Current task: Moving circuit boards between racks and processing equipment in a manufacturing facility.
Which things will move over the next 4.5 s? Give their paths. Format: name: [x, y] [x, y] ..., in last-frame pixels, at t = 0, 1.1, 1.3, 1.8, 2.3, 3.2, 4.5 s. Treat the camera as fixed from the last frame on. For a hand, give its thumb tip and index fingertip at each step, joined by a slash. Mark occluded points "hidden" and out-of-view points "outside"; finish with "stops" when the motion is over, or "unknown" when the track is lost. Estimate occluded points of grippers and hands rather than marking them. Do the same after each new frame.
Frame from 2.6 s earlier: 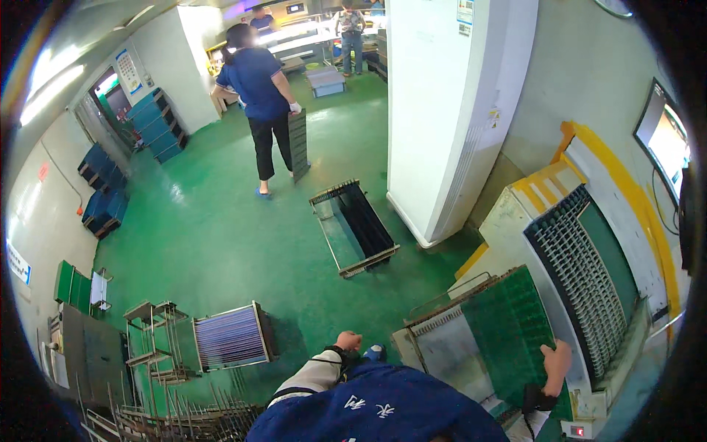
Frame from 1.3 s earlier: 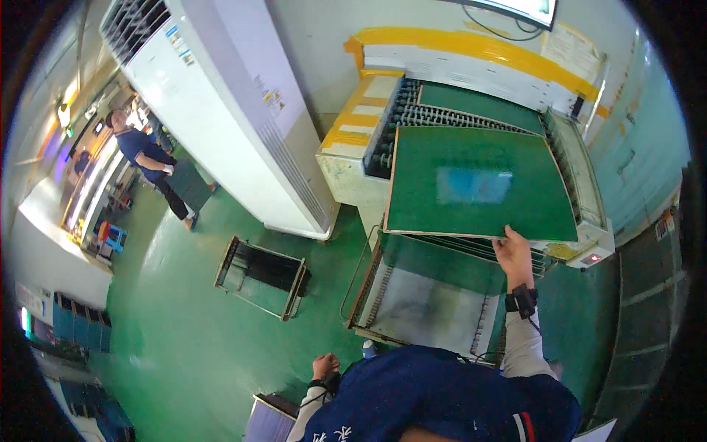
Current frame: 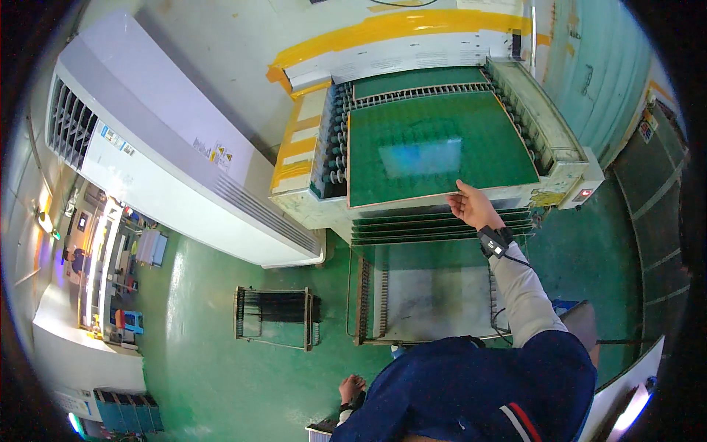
green circuit board panel: [436, 148] [413, 137] stops
left hand: [354, 377]/[356, 379] [355, 376]/[359, 377] [357, 375]/[360, 376] [361, 376]/[362, 378] [386, 382]/[386, 383] [406, 380]/[404, 385] [395, 339]/[388, 333]
right hand: [459, 182]/[455, 192] [441, 243]/[445, 238] [441, 248]/[446, 243] [442, 249]/[448, 242] [444, 248]/[449, 242] [444, 253]/[449, 246] [441, 248]/[445, 237]

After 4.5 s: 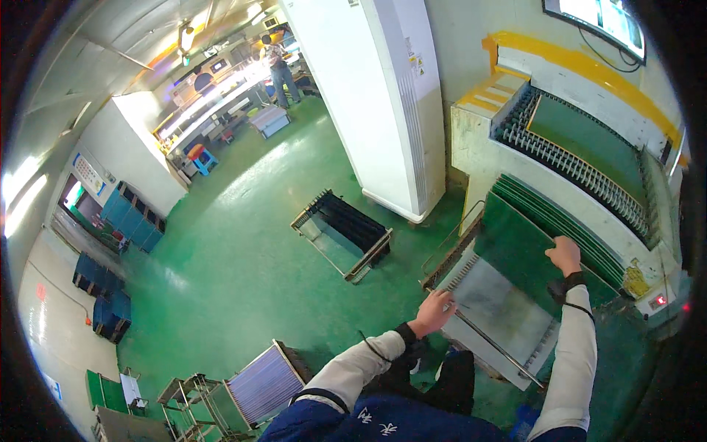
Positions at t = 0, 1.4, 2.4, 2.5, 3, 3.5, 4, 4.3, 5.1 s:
left hand: [454, 309]/[451, 300] [463, 323]/[459, 315] stops
right hand: [549, 253]/[556, 248] [551, 249]/[559, 238] [551, 248]/[559, 240] [550, 248]/[559, 240] [552, 247]/[560, 236] stops

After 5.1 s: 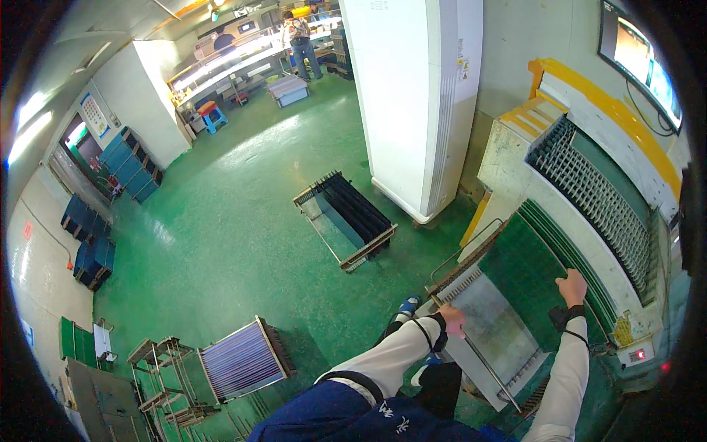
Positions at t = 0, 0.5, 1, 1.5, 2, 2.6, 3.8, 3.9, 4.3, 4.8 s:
green circuit board panel: [532, 280] [551, 276] [640, 190] [639, 175] [601, 209] [602, 205] stops

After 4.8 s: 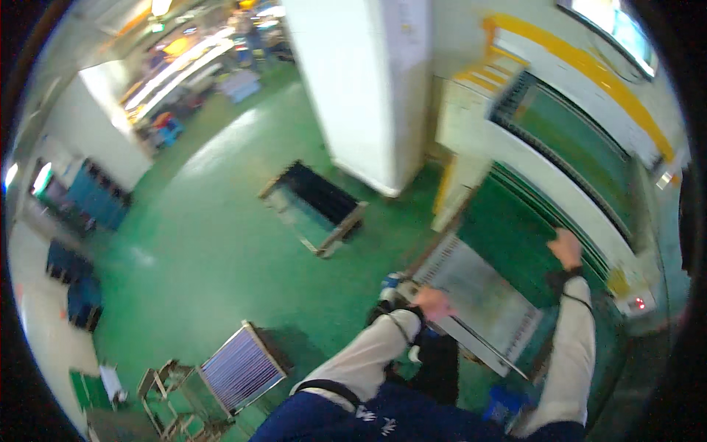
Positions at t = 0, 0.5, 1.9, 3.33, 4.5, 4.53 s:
right hand: [550, 245]/[556, 234] [561, 244]/[564, 226] [469, 397]/[470, 386] [464, 396]/[466, 387] [435, 397]/[432, 387] [433, 403]/[429, 392]

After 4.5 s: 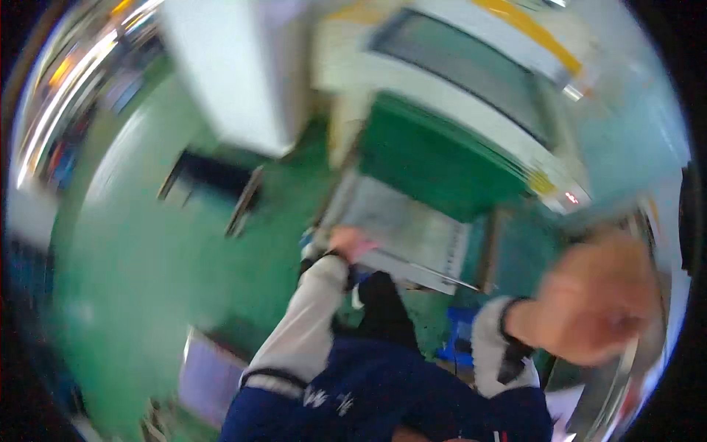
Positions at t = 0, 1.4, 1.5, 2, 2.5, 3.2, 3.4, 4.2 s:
left hand: [380, 249]/[366, 246] [364, 244]/[348, 243] [366, 243]/[350, 243] [361, 241]/[345, 242] [363, 242]/[348, 242] [367, 247]/[350, 245] [370, 249]/[352, 247] [374, 250]/[355, 250]

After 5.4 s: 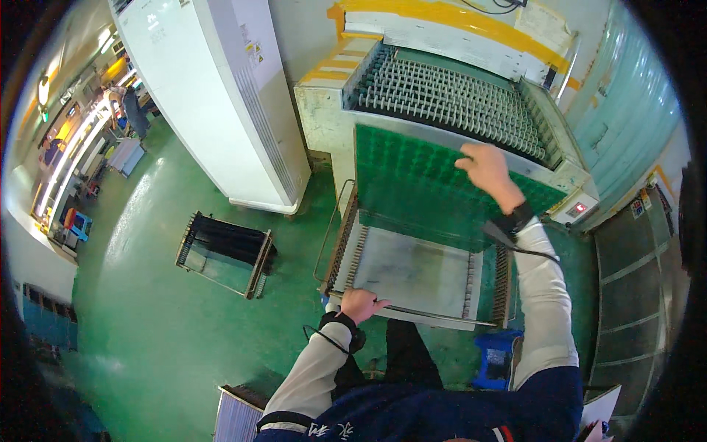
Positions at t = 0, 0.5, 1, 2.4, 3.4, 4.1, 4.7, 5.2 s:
green circuit board panel: [442, 186] [503, 86] [458, 111] [460, 92] stops
right hand: [461, 164]/[471, 158] [568, 135]/[569, 133] [489, 141]/[487, 144] [462, 133]/[468, 121] [456, 147]/[464, 130] [450, 198]/[458, 193] [452, 189]/[456, 174] [452, 190]/[456, 176]

